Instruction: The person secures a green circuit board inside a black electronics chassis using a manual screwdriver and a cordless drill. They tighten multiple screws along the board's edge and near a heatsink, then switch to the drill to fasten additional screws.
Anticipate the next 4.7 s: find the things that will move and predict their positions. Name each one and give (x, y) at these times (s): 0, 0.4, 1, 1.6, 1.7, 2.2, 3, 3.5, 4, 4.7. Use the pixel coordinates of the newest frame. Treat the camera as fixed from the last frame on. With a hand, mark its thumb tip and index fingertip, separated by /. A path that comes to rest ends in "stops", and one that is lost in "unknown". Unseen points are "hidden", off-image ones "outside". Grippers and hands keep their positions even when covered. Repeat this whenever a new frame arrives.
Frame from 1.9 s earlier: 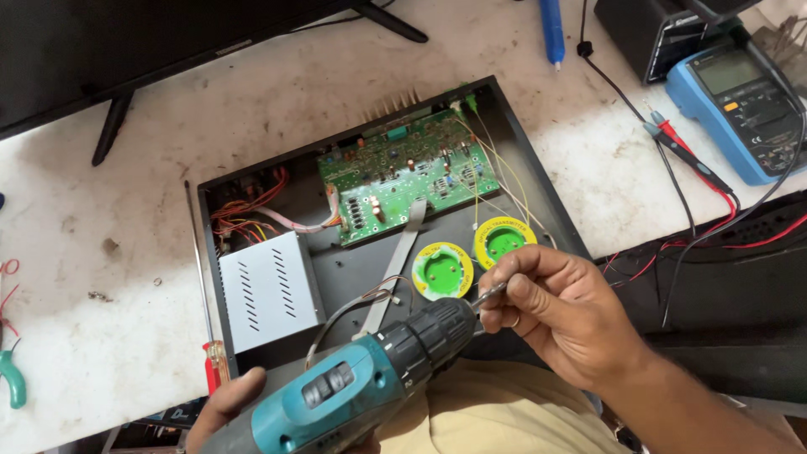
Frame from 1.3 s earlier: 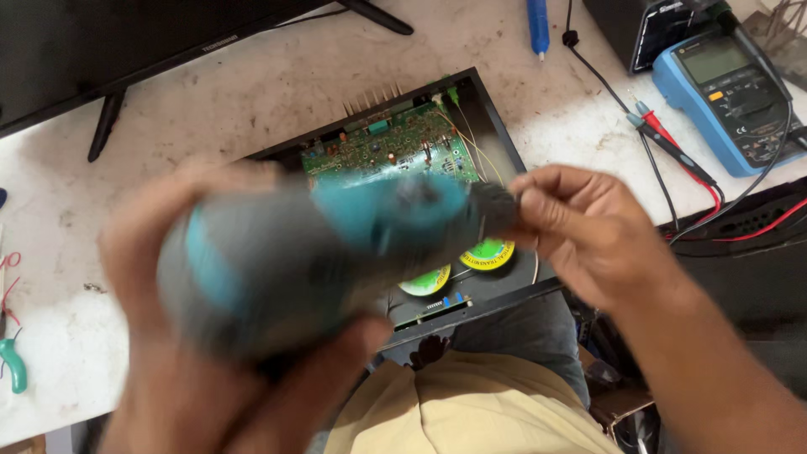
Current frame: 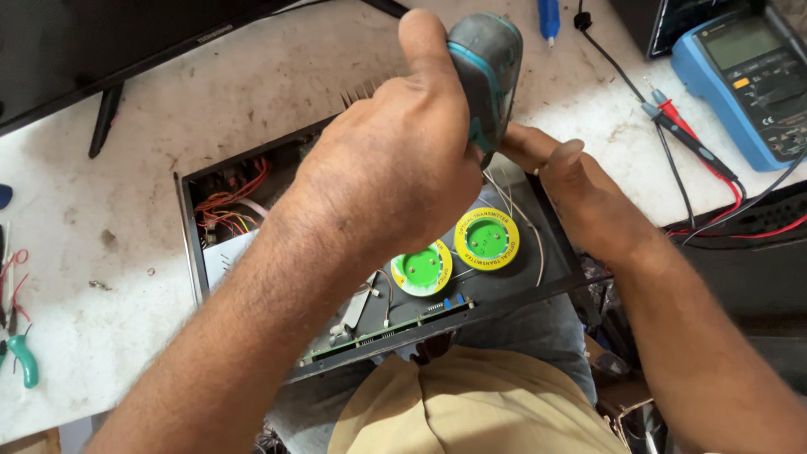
teal cordless drill: (483, 78) (484, 81) (451, 77) outside outside outside outside outside outside (201, 419)
small metal screw: (95, 284) (95, 284) (95, 284) (95, 284) (95, 284) (95, 284) (67, 290) (131, 307) (352, 223) (392, 197)
left hand: (452, 150)/(416, 51) (437, 157)/(414, 63) (448, 139)/(381, 29) outside outside outside outside outside outside/(38, 446) outside
right hand: (576, 150)/(478, 131) (568, 164)/(481, 136) (564, 168)/(487, 131) (345, 232)/(319, 179) (252, 262)/(227, 231) (89, 289)/(84, 276) (73, 288)/(74, 277) (132, 283)/(107, 256) (371, 209)/(357, 215) (414, 172)/(400, 195)

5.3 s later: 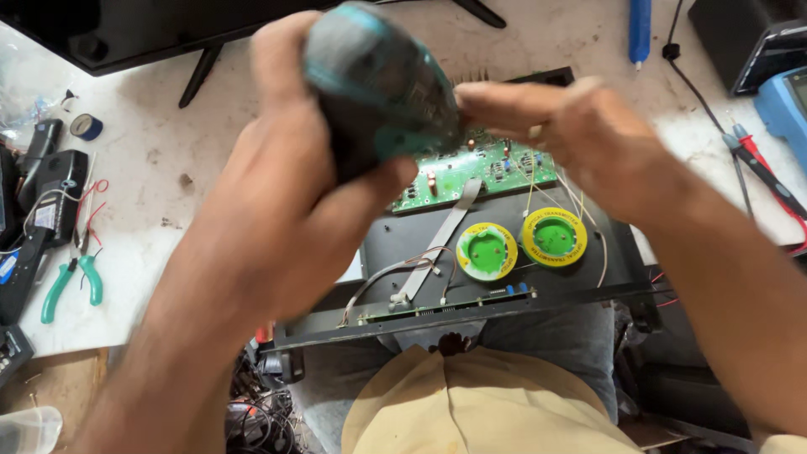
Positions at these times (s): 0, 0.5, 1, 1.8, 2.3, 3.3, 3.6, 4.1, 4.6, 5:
teal cordless drill: (376, 95) (388, 61) (408, 47) (408, 66) (403, 96) outside outside (17, 441) (51, 424) (296, 344)
small metal screw: (173, 227) (173, 227) (173, 227) (173, 227) (173, 227) (157, 221) (153, 219) (173, 225) (209, 236) (446, 272)
left hand: (388, 170)/(322, 41) (387, 114)/(335, 12) (388, 99)/outside (388, 91)/(366, 43) (378, 107)/(377, 101) outside outside (101, 444)/(87, 415) (114, 430)/(96, 371) (267, 356)/(271, 300)
right hand: (573, 104)/(462, 97) (489, 75)/(416, 85) (492, 68)/(430, 66) unknown

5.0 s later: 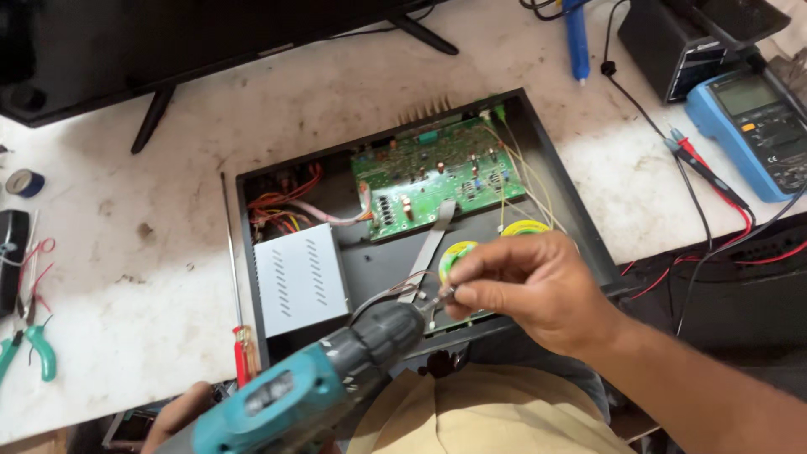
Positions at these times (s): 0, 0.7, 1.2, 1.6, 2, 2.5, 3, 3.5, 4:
teal cordless drill: (296, 393) (525, 53) (524, 50) (523, 57) (517, 59) (525, 57) (530, 57) (508, 53) outside
left hand: (267, 412)/(264, 349) (512, 98)/(456, 0) (498, 92)/(462, 3) (497, 91)/(460, 17) (492, 81)/(473, 43) (496, 85)/(481, 58) (504, 79)/(498, 52) (502, 77)/(487, 59) outside
right hand: (470, 293)/(457, 279) (630, 61)/(506, 71) (611, 71)/(507, 76) (608, 74)/(504, 77) (609, 79)/(507, 74) (606, 86)/(517, 62) (603, 90)/(517, 64) (602, 94)/(524, 70) (253, 231)/(244, 210)

